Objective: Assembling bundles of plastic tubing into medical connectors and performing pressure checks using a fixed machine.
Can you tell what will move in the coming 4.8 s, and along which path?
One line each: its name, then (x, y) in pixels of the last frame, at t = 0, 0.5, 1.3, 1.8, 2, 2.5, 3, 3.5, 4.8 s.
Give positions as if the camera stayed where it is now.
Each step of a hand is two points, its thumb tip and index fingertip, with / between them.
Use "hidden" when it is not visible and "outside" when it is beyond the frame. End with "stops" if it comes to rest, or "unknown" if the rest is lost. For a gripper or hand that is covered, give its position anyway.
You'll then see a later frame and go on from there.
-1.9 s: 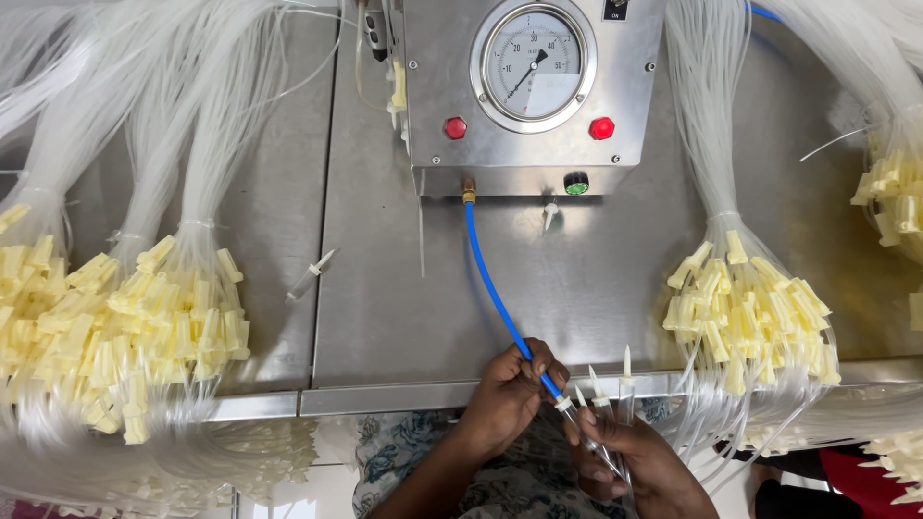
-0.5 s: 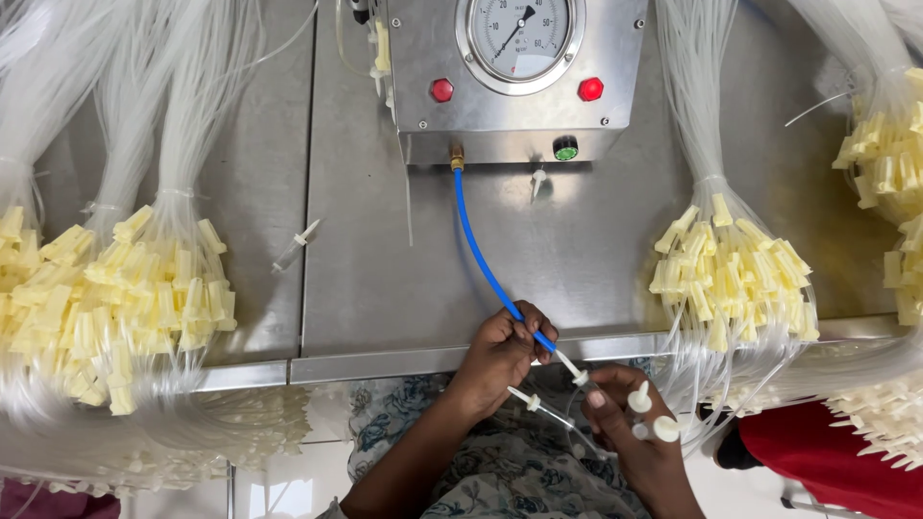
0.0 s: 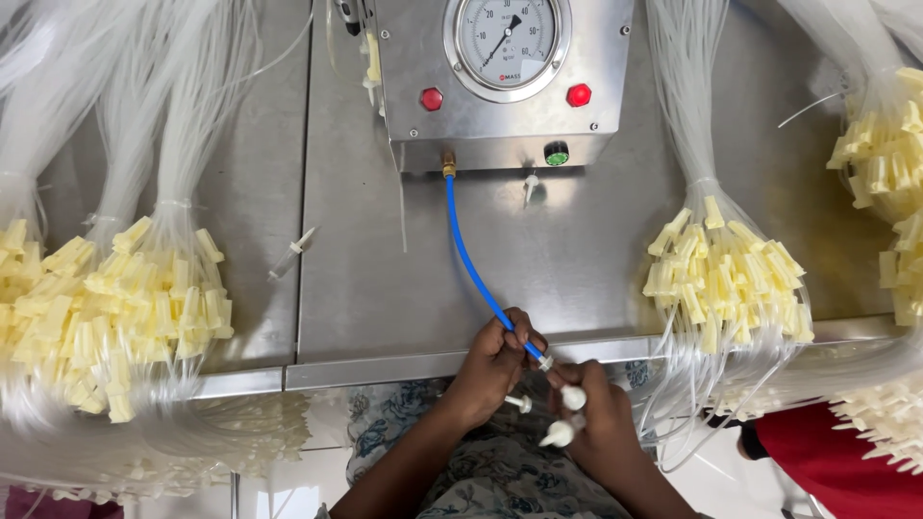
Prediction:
clear tube with white-spiked drip chamber: (573, 399) (637, 394) (643, 423) (639, 415) (643, 413) (642, 411) (639, 409) (645, 403) (638, 416)
clear tube with white-spiked drip chamber: (561, 432) (602, 441) (679, 457) (663, 454) (666, 449) (668, 441) (665, 438) (673, 426) (661, 439)
right hand: (553, 388)/(566, 376) (597, 396)/(582, 382) (602, 415)/(600, 406) (595, 399)/(600, 409) (600, 395)/(602, 409) (601, 396)/(602, 407) (598, 396)/(604, 407) (608, 394)/(602, 402) (596, 411)/(601, 405)

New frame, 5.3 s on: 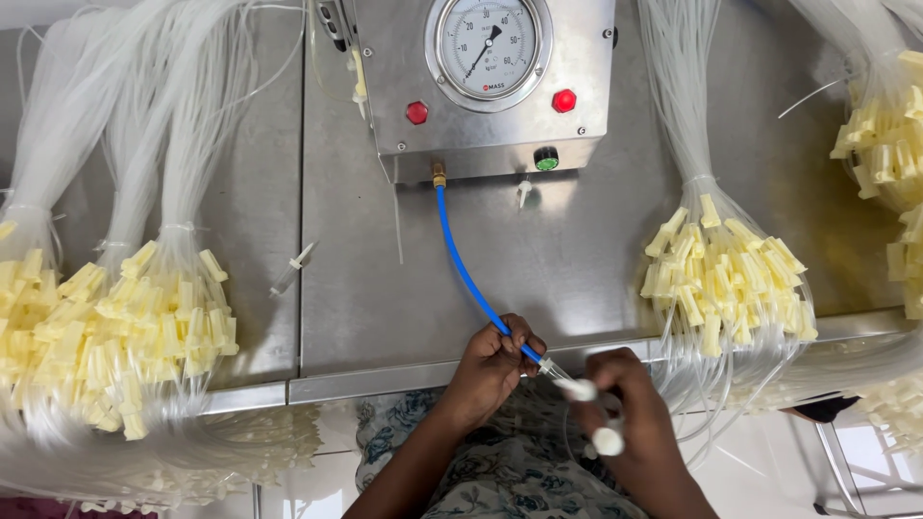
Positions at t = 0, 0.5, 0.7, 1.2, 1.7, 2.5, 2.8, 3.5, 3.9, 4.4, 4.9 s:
clear tube with white-spiked drip chamber: (557, 375) (551, 376) (554, 376) (563, 395) (502, 427) (499, 425) (498, 422) hidden hidden hidden hidden
clear tube with white-spiked drip chamber: (580, 391) (555, 376) (563, 367) (581, 380) (581, 395) (547, 375) (552, 375) (565, 383) (564, 379) (561, 383) (557, 382)
clear tube with white-spiked drip chamber: (606, 441) (574, 406) (593, 379) (610, 378) (615, 407) (572, 372) (597, 368) (671, 443) (661, 456) (635, 455) (623, 444)
right hand: (579, 408)/(602, 385) (569, 404)/(574, 371) (557, 382)/(576, 365) (571, 397)/(572, 394) (571, 411)/(571, 381) (542, 372)/(545, 358) (557, 382)/(548, 366) (613, 433)/(605, 413) (593, 427)/(598, 419) (591, 411)/(596, 423) (575, 408)/(586, 419)

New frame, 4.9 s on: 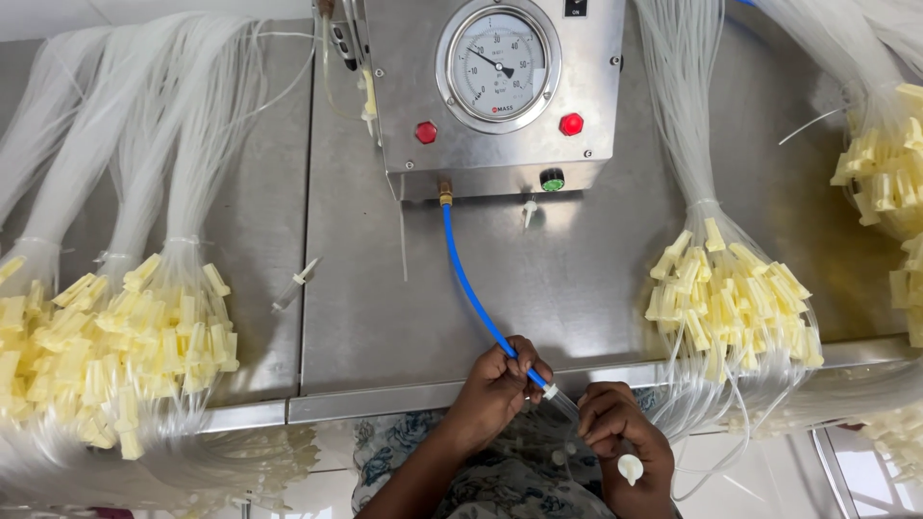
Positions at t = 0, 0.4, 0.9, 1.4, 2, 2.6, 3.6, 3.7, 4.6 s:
clear tube with white-spiked drip chamber: (562, 402) (562, 404) (566, 406) (569, 404) (572, 405) (571, 404) (536, 427) (539, 426) (535, 419)
clear tube with white-spiked drip chamber: (630, 467) (628, 464) (650, 478) (671, 485) (654, 474) (611, 427) (672, 476) (656, 461) (563, 399)
right hand: (581, 429)/(592, 440) (582, 435)/(591, 440) (595, 448)/(596, 446) (615, 456)/(616, 453) (607, 453)/(615, 450) (579, 429)/(599, 384) (616, 456)/(612, 425) (636, 452)/(637, 412) (552, 407)/(562, 384)

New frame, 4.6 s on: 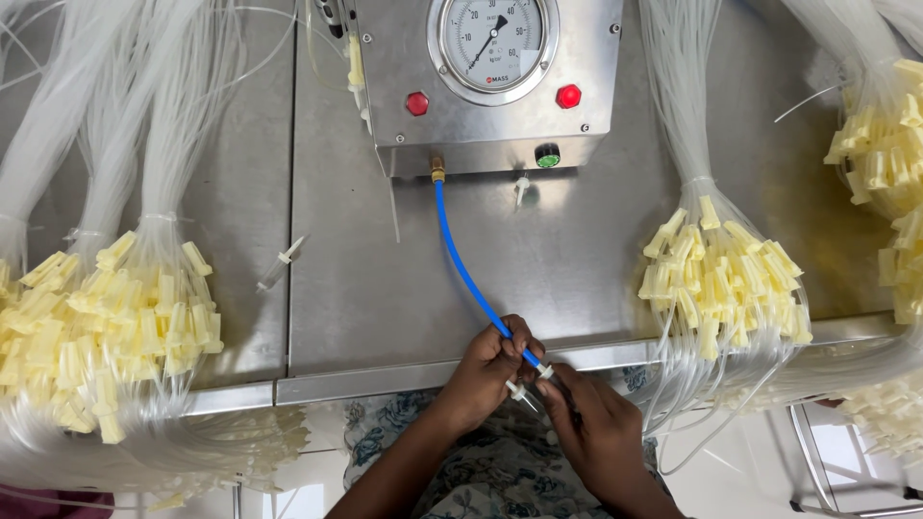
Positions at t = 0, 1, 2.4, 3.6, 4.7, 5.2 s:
left hand: (517, 335)/(522, 350) (514, 338)/(523, 354) (514, 340)/(522, 357) (521, 345)/(525, 360) (517, 343)/(524, 358) (549, 433)/(549, 424)
right hand: (543, 389)/(553, 365) (616, 430)/(606, 404) (588, 413)/(597, 420) (606, 424)/(606, 421) (631, 443)/(640, 429) (677, 446)/(693, 435)

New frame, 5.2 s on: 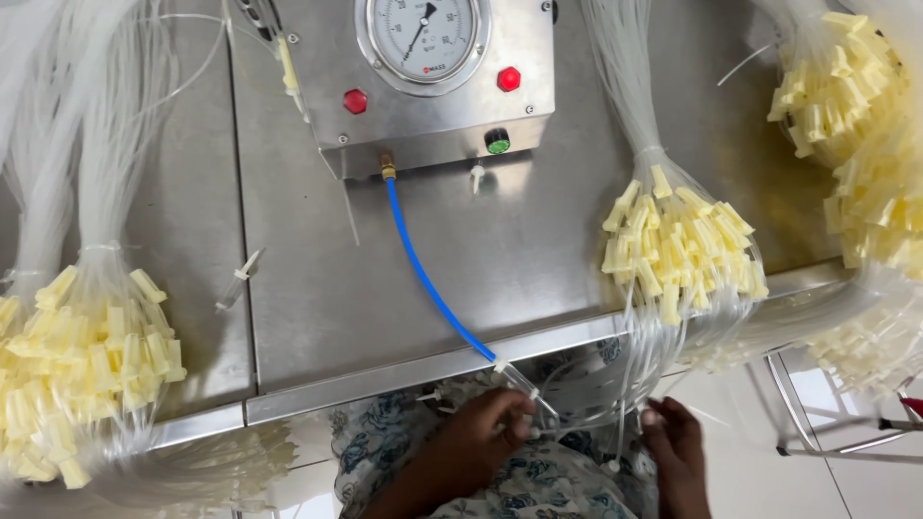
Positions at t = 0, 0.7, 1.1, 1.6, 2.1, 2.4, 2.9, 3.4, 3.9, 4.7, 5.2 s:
left hand: (525, 416)/(527, 408) (580, 422)/(575, 356) (540, 406)/(534, 364) (503, 376)/(499, 376) (508, 399)/(488, 367) (580, 468)/(563, 348) (525, 366)/(530, 346) (470, 403)/(483, 367) (455, 449)/(476, 429) (707, 436)/(654, 361) (733, 401)/(725, 416)
right hand: (653, 414)/(667, 401) (573, 423)/(575, 404) (636, 370)/(665, 338) (645, 360)/(682, 332) (597, 414)/(590, 391) (582, 422)/(552, 402) (683, 429)/(677, 414) (713, 404)/(747, 384) (643, 329)/(650, 320) (649, 407)/(662, 404) (709, 456)/(643, 454)

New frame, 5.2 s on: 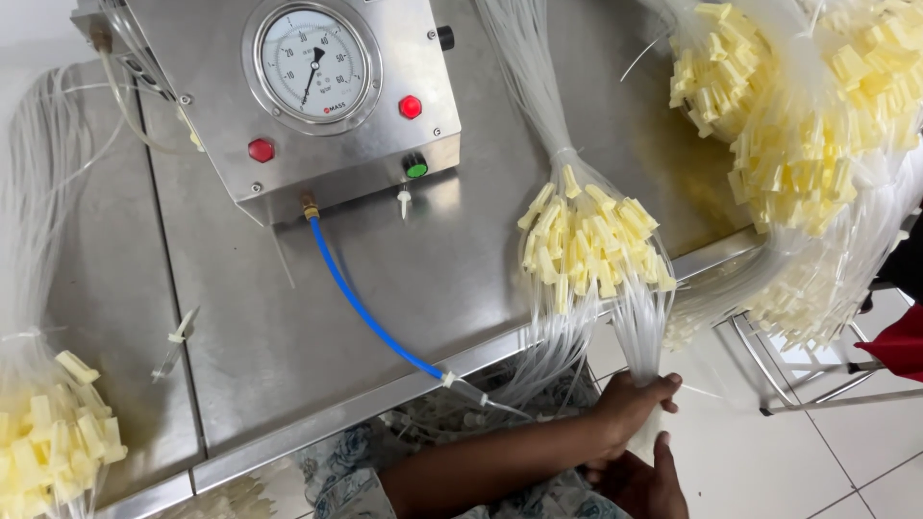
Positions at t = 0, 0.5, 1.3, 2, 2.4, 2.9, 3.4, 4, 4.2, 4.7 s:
bundle of clear tubes with yellow clamps and white spikes: (591, 248) (583, 256) (573, 254) (573, 309) (565, 300) (536, 301) (525, 296) (544, 311) (539, 318) (529, 308)
left hand: (676, 381)/(672, 396) (704, 384)/(714, 391) (485, 385)/(502, 374) (420, 348)/(426, 328) (418, 349)/(423, 343) (414, 352)/(426, 345) (415, 353)/(422, 349) (414, 352)/(417, 348) (409, 354)/(419, 349) (433, 354)/(424, 350)
right hand: (668, 435)/(609, 443) (898, 394)/(838, 371) (753, 409)/(724, 391) (566, 406)/(576, 373) (521, 388)/(526, 365) (484, 390)/(484, 372) (482, 384)/(480, 364) (529, 413)/(532, 387) (518, 399)/(526, 375) (485, 392)/(497, 374)

